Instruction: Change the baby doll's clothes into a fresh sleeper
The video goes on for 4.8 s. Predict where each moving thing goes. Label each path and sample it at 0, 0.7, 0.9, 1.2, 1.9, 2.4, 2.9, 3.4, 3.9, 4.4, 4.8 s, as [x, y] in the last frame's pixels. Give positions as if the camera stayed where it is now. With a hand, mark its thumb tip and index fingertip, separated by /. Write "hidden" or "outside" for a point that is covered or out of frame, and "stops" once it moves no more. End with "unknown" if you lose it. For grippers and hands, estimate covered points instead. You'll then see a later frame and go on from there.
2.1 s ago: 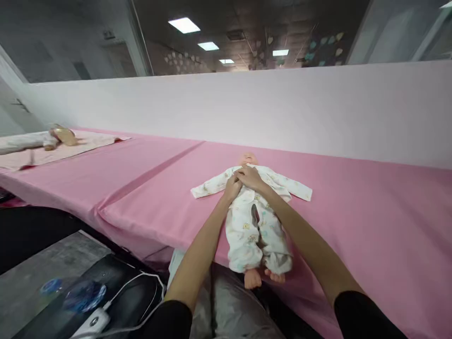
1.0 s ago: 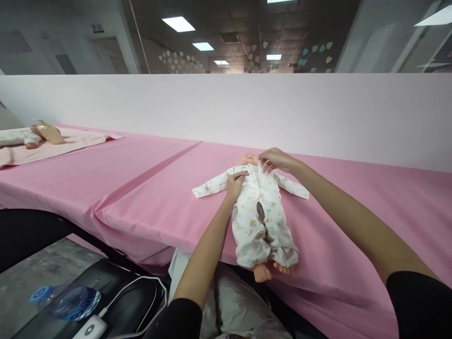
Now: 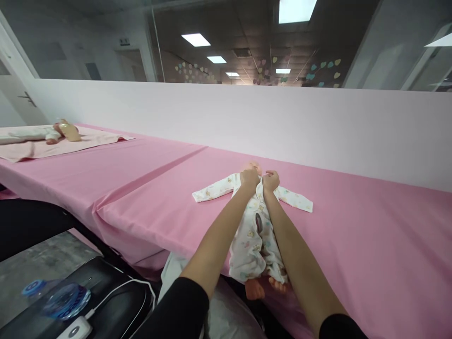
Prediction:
right hand: [269, 179]/[267, 173] [267, 175]/[264, 176] [260, 174]/[258, 173] [260, 174]/[255, 176] [255, 177]/[254, 176] [256, 176]/[256, 175] [255, 180]/[257, 177] [265, 183]/[262, 179] [260, 182]/[258, 177] stops

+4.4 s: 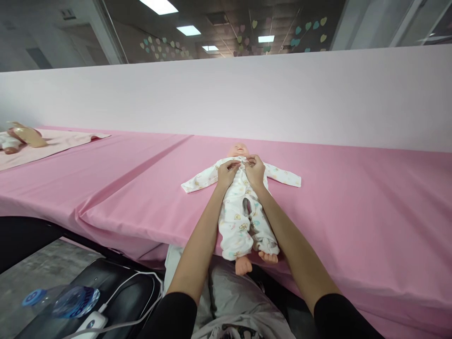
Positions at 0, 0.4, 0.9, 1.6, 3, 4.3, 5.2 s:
left hand: [240, 165]/[241, 163] [239, 165]/[240, 163] [235, 163]/[239, 162] [238, 166]/[237, 164] [239, 165]/[236, 163] [237, 166]/[232, 165] [238, 169]/[233, 167]

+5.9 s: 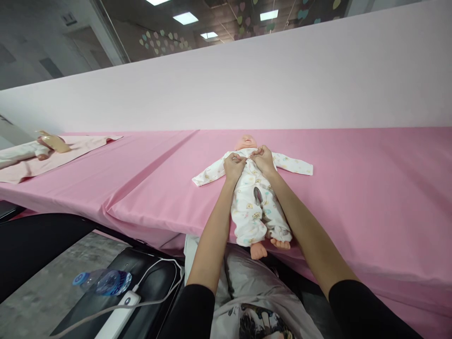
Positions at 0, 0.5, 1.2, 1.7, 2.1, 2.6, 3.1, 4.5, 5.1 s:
left hand: [246, 159]/[241, 160] [245, 160]/[248, 159] [249, 162]/[252, 164] [254, 165]/[256, 163] [255, 164]/[256, 163] [253, 165]/[252, 160] [253, 164]/[252, 161] [253, 166]/[252, 160] [252, 166]/[255, 164]
right hand: [252, 157]/[259, 152] [254, 156]/[254, 154] [254, 161]/[253, 161] [260, 163]/[262, 161] [261, 164]/[263, 163] [260, 166]/[257, 165] [259, 163]/[260, 161] [259, 168]/[263, 165] [260, 165]/[259, 165]

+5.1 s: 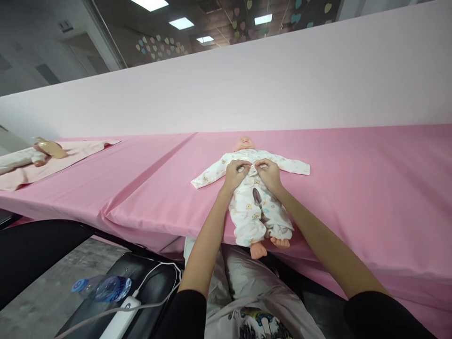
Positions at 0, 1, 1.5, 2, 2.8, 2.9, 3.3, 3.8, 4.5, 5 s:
left hand: [249, 167]/[252, 166] [229, 165]/[231, 164] [232, 164]/[233, 160] [232, 165]/[234, 162] [225, 166]/[225, 171] [221, 167]/[220, 174] [219, 172]/[216, 178] [240, 164]/[237, 167] [240, 165]/[249, 158] [250, 144]/[250, 145]
right hand: [257, 166]/[256, 166] [257, 172]/[250, 172] [265, 164]/[263, 163] [253, 172]/[253, 170] [272, 161]/[283, 172] [279, 161]/[290, 171] [292, 160]/[304, 167] [253, 143]/[252, 145] stops

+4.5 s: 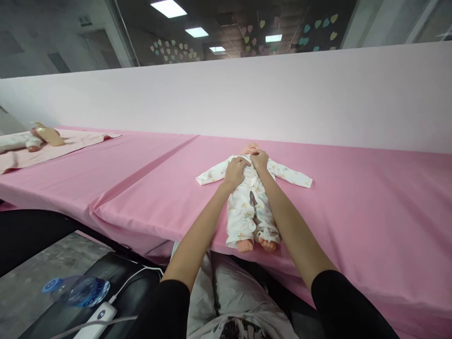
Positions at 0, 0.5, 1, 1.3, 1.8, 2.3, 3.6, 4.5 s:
left hand: [240, 173]/[249, 167] [251, 154]/[252, 154] [251, 156]/[252, 156] [248, 157]/[249, 156] [247, 158]/[247, 160] [249, 161]/[250, 162] [247, 167]/[252, 160] [250, 174]/[250, 177]
right hand: [254, 157]/[250, 156] [256, 155]/[253, 154] [256, 156]/[256, 155] [254, 160]/[251, 156] [260, 166]/[257, 159] [254, 165]/[251, 160] [253, 166]/[252, 162] [255, 176]/[254, 176]

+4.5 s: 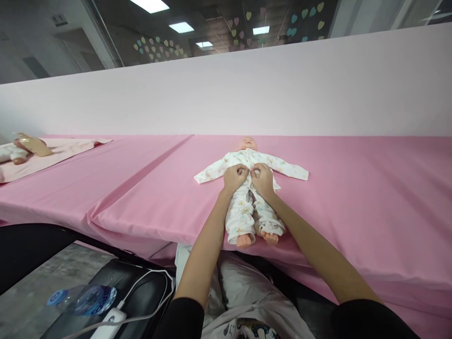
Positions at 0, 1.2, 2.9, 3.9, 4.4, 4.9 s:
white patterned baby pants: [252, 212] [252, 212] [252, 212] [253, 197] [253, 196] [254, 202]
left hand: [247, 170]/[248, 172] [250, 169]/[251, 171] [202, 171]/[197, 164] [243, 166]/[239, 159] [240, 167]/[234, 162] unknown
right hand: [253, 171]/[251, 171] [255, 171]/[253, 166] [308, 170]/[307, 164] [250, 168]/[260, 158] [256, 168]/[264, 164] [257, 170]/[264, 176]

